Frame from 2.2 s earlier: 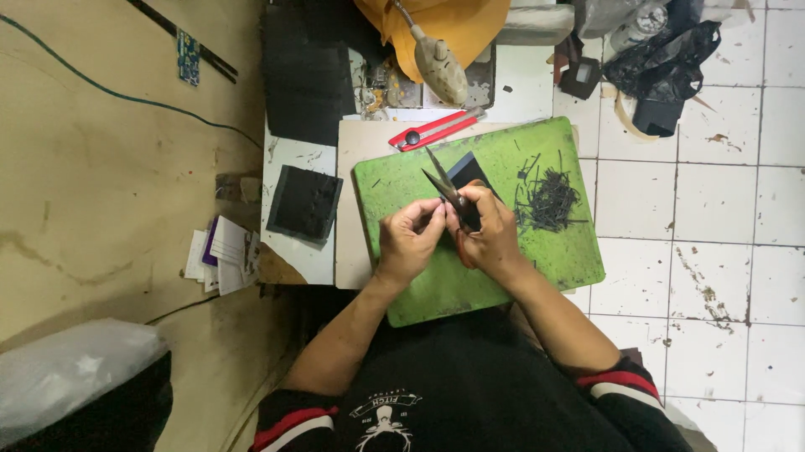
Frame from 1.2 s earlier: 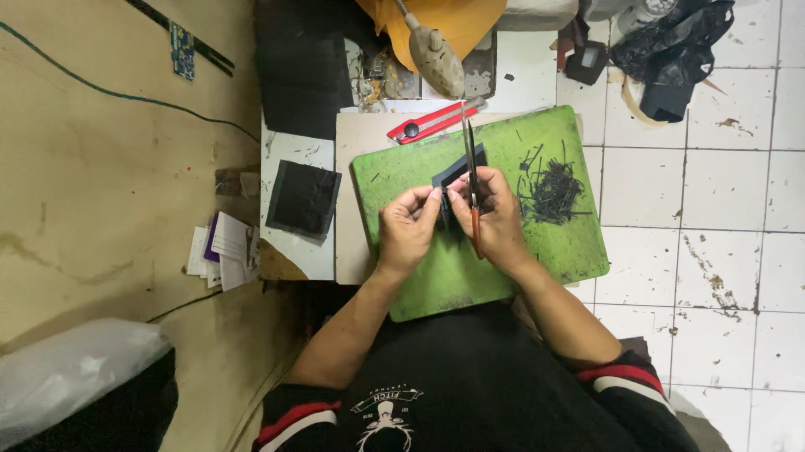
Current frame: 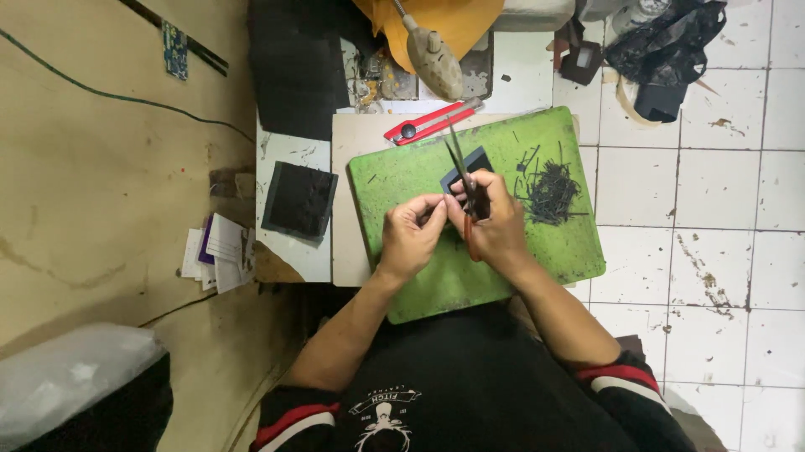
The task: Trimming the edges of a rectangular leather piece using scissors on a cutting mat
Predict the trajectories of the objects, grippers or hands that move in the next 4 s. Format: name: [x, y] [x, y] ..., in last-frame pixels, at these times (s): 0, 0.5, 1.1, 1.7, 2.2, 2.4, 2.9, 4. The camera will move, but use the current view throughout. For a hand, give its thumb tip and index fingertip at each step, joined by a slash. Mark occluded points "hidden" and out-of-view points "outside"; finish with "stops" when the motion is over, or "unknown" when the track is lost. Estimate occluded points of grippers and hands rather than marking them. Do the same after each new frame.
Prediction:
large scissors with brown handles: [468, 196] [470, 194] [480, 277] [472, 275] [473, 273] [473, 269] stops
left hand: [444, 203]/[454, 198] [437, 193]/[445, 189] [412, 180]/[418, 178] [413, 181]/[420, 180] [416, 185]/[421, 182] [418, 186]/[424, 182] stops
right hand: [449, 196]/[466, 183] [451, 194]/[462, 183] [509, 273]/[462, 290] [494, 269]/[454, 285] [496, 266]/[455, 284] [497, 262]/[453, 278] [510, 260]/[460, 280] [507, 259]/[458, 276]

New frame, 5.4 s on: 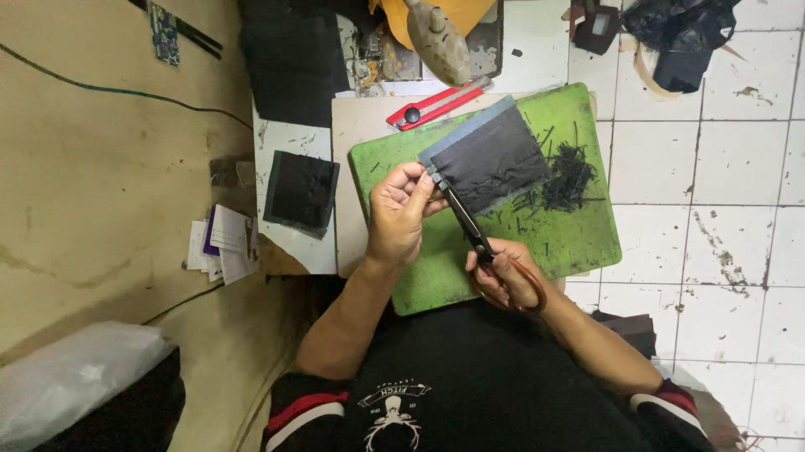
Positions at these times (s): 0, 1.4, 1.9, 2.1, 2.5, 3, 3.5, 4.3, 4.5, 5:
large scissors with brown handles: [484, 252] [480, 248] [486, 251] [488, 249] [491, 250] [488, 249] [519, 238] [515, 237] [515, 238] [510, 233]
black rectangular leather piece: [485, 156] [489, 161] [498, 173] [502, 170] [502, 167] [496, 172] [475, 182] [465, 183] [448, 178] [293, 195]
left hand: [427, 175]/[433, 173] [433, 176]/[442, 175] [438, 180]/[447, 179] [440, 184]/[450, 183] [441, 183]/[451, 183] [442, 182]/[452, 182] [431, 184]/[439, 184] [434, 192]/[428, 182] [412, 191]/[406, 181] [280, 218]/[244, 214]
right hand: [498, 251]/[469, 269] [488, 242]/[462, 263] [502, 243]/[465, 261] [505, 243]/[466, 262] [514, 240]/[470, 261] [500, 241]/[472, 265] [547, 231]/[492, 247] [534, 233]/[491, 245] [536, 236]/[493, 245] [529, 227]/[490, 238]

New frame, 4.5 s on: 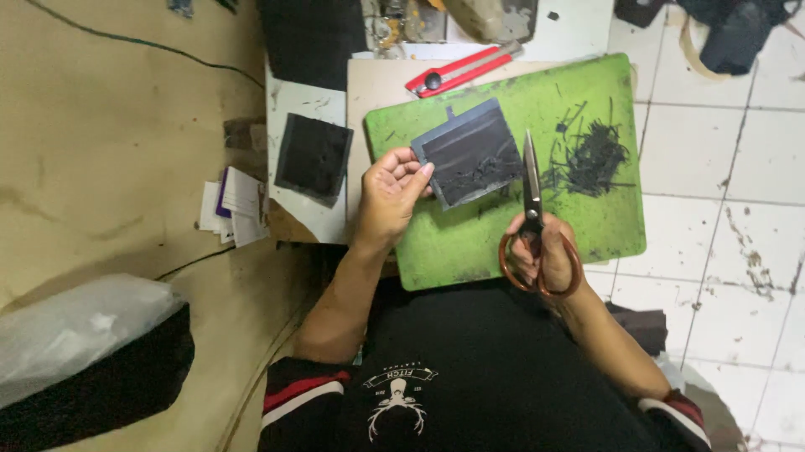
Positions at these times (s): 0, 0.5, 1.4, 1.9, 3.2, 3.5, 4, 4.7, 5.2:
large scissors with brown handles: [533, 221] [528, 216] [544, 232] [571, 233] [566, 157] [563, 147] [556, 140] [490, 184] [469, 189]
black rectangular leather piece: [468, 153] [305, 163] stops
black rectangular leather piece: [313, 40] [313, 40] [313, 40] [313, 40] [501, 175] [499, 169] [494, 165] [483, 156] [485, 154]
left hand: [429, 165]/[423, 154] [292, 185]/[256, 178] [545, 181]/[543, 162] [411, 77]/[356, 35] [429, 184]/[442, 171] [444, 196]/[449, 178] [444, 195]/[448, 179] [457, 195]/[462, 172] [460, 192]/[463, 181]
right hand: [556, 221]/[509, 227] [550, 210]/[507, 220] [568, 235]/[517, 237] [596, 232]/[540, 243] [526, 174]/[537, 157] [532, 168]/[542, 151] [528, 158]/[539, 138] [462, 189]/[483, 169] [462, 198]/[466, 178]

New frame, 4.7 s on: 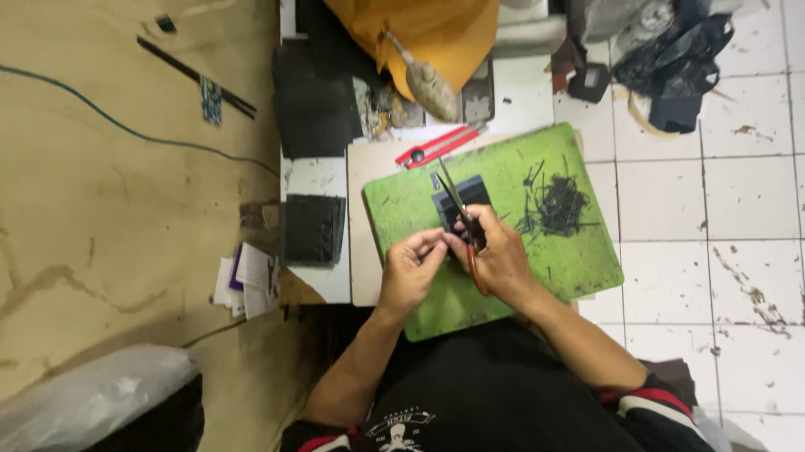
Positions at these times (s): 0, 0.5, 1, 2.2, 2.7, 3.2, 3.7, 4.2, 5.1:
large scissors with brown handles: [469, 231] [453, 237] [468, 231] [456, 232] [465, 228] [467, 225] [457, 230] [468, 231] [469, 226]
left hand: [444, 245]/[447, 226] [446, 241]/[448, 232] [443, 235]/[449, 230] [445, 234]/[453, 232] [445, 233]/[453, 224] [443, 236]/[451, 225] [447, 231]/[453, 230] [443, 234]/[450, 229] [441, 227]/[443, 218]

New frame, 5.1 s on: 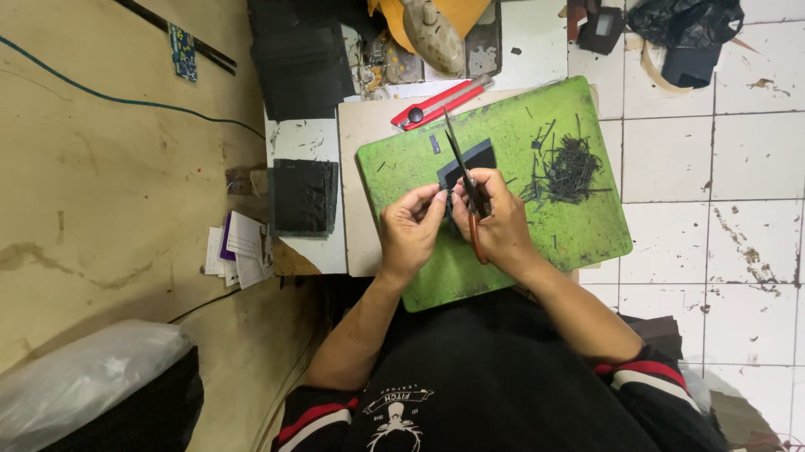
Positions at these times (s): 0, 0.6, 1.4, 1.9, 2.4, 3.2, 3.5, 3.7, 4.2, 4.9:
large scissors with brown handles: [470, 193] [464, 193] [473, 182] [471, 188] [463, 196] [484, 226] [477, 272] [474, 272] [471, 261] [472, 255]
left hand: [441, 195]/[443, 185] [441, 196]/[446, 188] [435, 190]/[440, 186] [436, 188]/[440, 185] [438, 186]/[443, 181] [407, 173]/[412, 170] [407, 174]/[413, 174] [410, 175]/[415, 175] [412, 176]/[418, 172] [419, 174]/[424, 169]
right hand: [456, 197]/[463, 184] [451, 191]/[460, 182] [454, 190]/[461, 174] [446, 196]/[462, 179] [445, 195]/[455, 182] [484, 239]/[468, 237] [504, 267]/[463, 290] [500, 261]/[460, 286] [498, 256]/[454, 274] [499, 250]/[456, 265]

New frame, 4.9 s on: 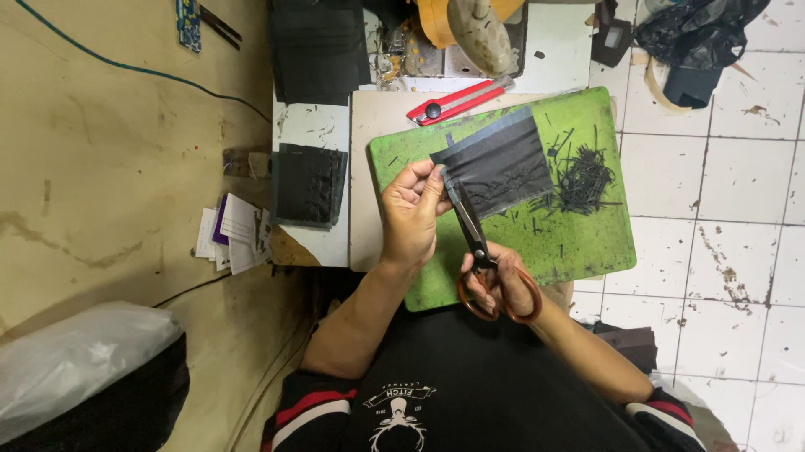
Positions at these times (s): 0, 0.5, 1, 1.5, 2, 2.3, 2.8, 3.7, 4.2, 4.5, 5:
large scissors with brown handles: [482, 257] [490, 255] [490, 254] [490, 251] [496, 254] [496, 254] stops
black rectangular leather piece: [492, 163] [497, 161] [497, 161] [499, 162] [499, 161] [499, 161] [505, 165] [511, 161] stops
left hand: [434, 171]/[440, 166] [439, 171]/[446, 166] [438, 171]/[444, 171] [441, 173]/[448, 174] [441, 172]/[448, 173] [440, 172]/[447, 172] [444, 175]/[450, 175] [445, 171]/[455, 171] [451, 172]/[457, 175] stops

